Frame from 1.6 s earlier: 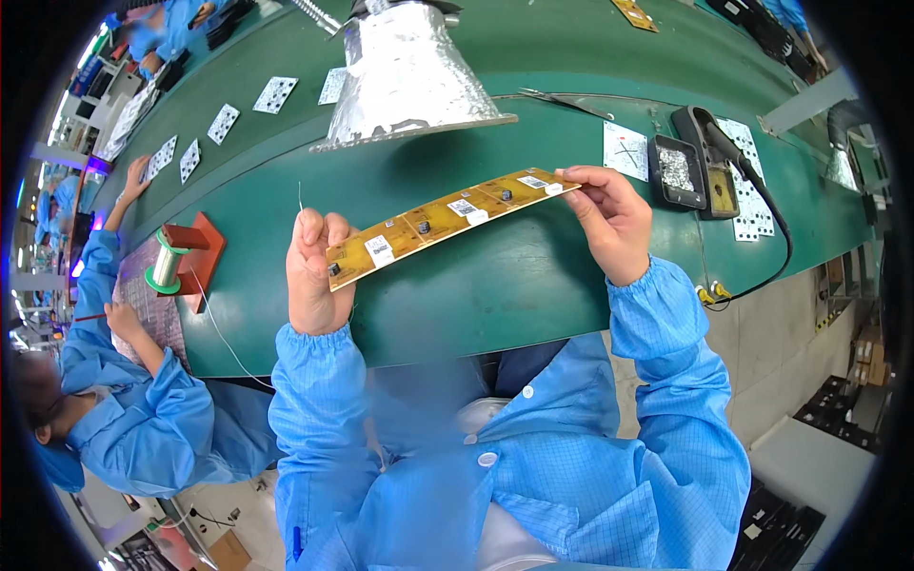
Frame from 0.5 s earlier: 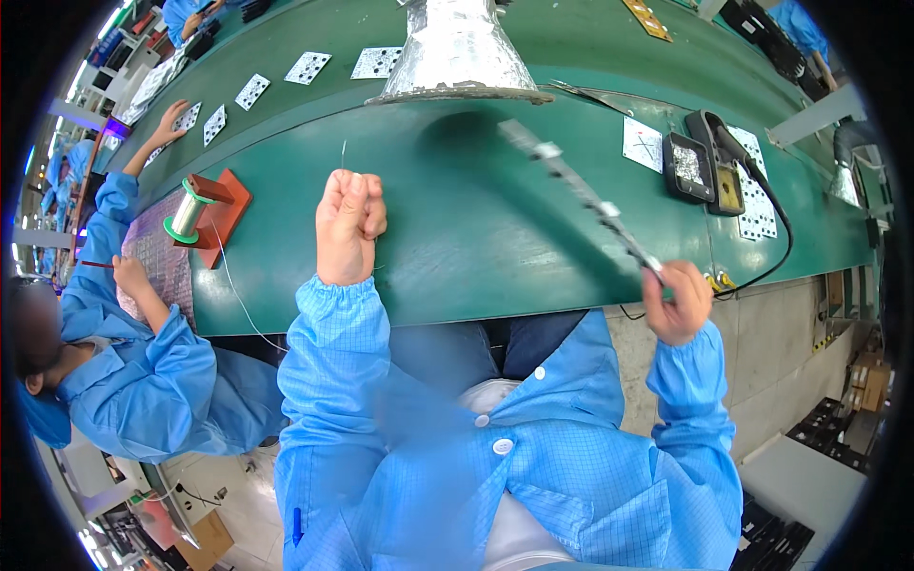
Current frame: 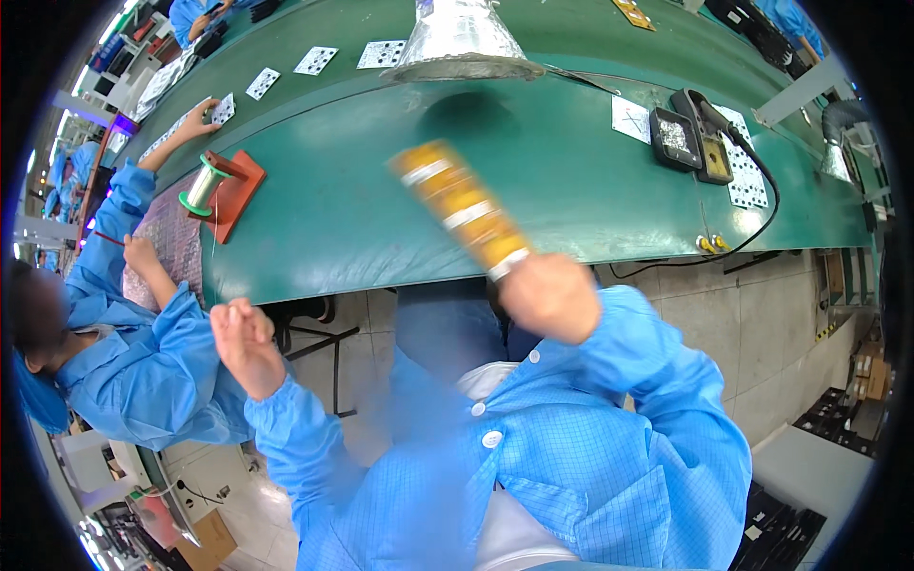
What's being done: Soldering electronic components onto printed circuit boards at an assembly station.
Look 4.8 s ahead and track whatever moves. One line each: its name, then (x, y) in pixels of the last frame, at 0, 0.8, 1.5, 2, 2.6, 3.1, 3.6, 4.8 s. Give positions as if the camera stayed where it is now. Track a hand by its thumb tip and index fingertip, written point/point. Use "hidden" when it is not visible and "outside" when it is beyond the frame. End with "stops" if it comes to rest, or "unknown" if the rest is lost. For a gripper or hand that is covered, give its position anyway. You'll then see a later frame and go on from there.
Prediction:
long circuit board panel, white and yellow sides: (460, 208) (493, 177) (493, 179) (518, 179) stops
soldering iron with black handle: (710, 113) (710, 113) (710, 113) (724, 127) (685, 145) (607, 179) (598, 187) (600, 178)
thin solder wire: (228, 305) (245, 283) (328, 253) (434, 232) (466, 208) (494, 205) (495, 205) (487, 212)
left hand: (233, 309)/(233, 315) (220, 290)/(249, 292) (326, 257)/(338, 275) (428, 236)/(422, 240) (472, 213)/(465, 209) (491, 211)/(489, 205) (490, 209)/(488, 204) (480, 220)/(476, 212)
right hand: (516, 293)/(518, 294) (533, 252)/(532, 244) (571, 174)/(566, 165) (748, 147)/(754, 147) (696, 149)/(697, 145) (604, 180)/(609, 168) (593, 194)/(597, 183) (605, 174)/(608, 171)

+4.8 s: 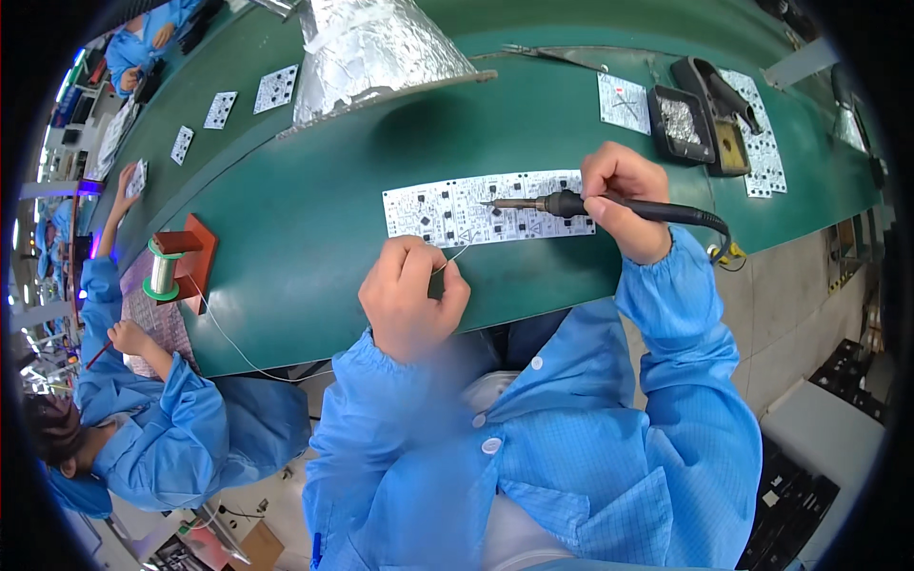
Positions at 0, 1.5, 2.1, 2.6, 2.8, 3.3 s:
soldering iron with black handle: (586, 206) (562, 224) stops
right hand: (592, 206)/(597, 196) (582, 229)/(591, 218) (580, 232)/(587, 218) unknown

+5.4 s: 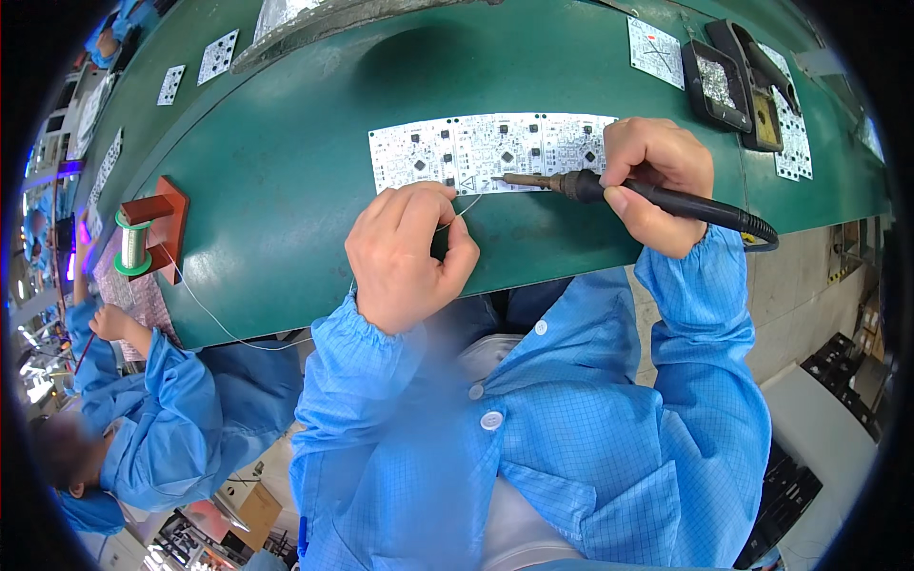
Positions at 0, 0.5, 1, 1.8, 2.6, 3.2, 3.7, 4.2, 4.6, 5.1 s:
long circuit board panel, white and yellow sides: (496, 153) (496, 153) (496, 153) (496, 153) (502, 174) (546, 206) (853, 150) (801, 121) (797, 121) (817, 115)
soldering iron with black handle: (607, 188) (616, 185) (683, 115) (760, 66) stops
thin solder wire: hidden (465, 215) (395, 190) (332, 169) (274, 196) (278, 215) (303, 188) (314, 180) (345, 178) (465, 144)
right hand: (617, 198)/(623, 183) (625, 197)/(632, 181) (714, 129)/(718, 122) (736, 123)/(727, 121) (657, 147)/(651, 136) (722, 211)/(703, 188) (862, 233)/(859, 223) (815, 172)/(810, 169) (809, 166)/(805, 173) unknown

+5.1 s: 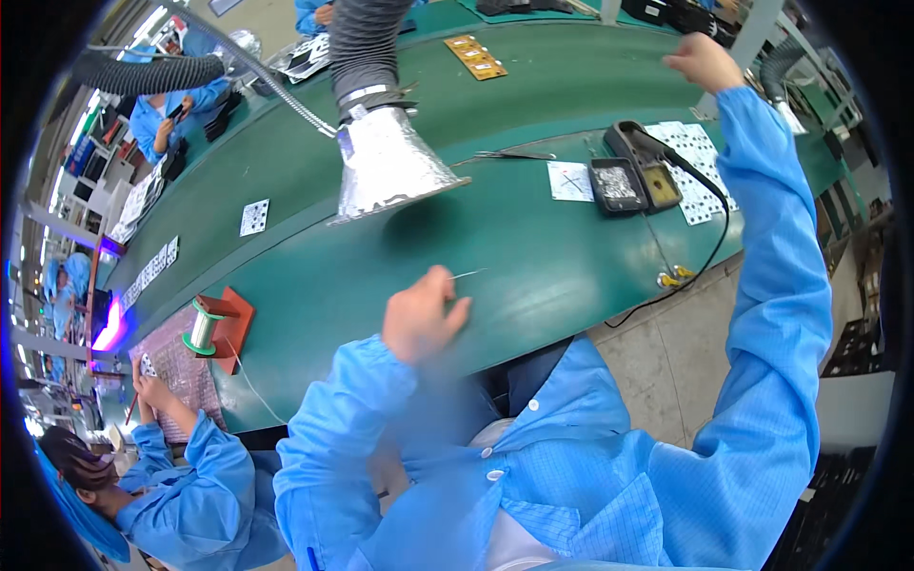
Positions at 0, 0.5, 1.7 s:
thin solder wire: (457, 277) (494, 274) (408, 295)
long circuit board panel, white and yellow sides: (474, 57) (491, 64) (528, 266)
left hand: (461, 301)/(442, 293) (484, 298)/(471, 285) (487, 347)/(425, 307)
right hand: (668, 63)/(683, 66) (493, 71)/(519, 56) (502, 322)/(477, 239)

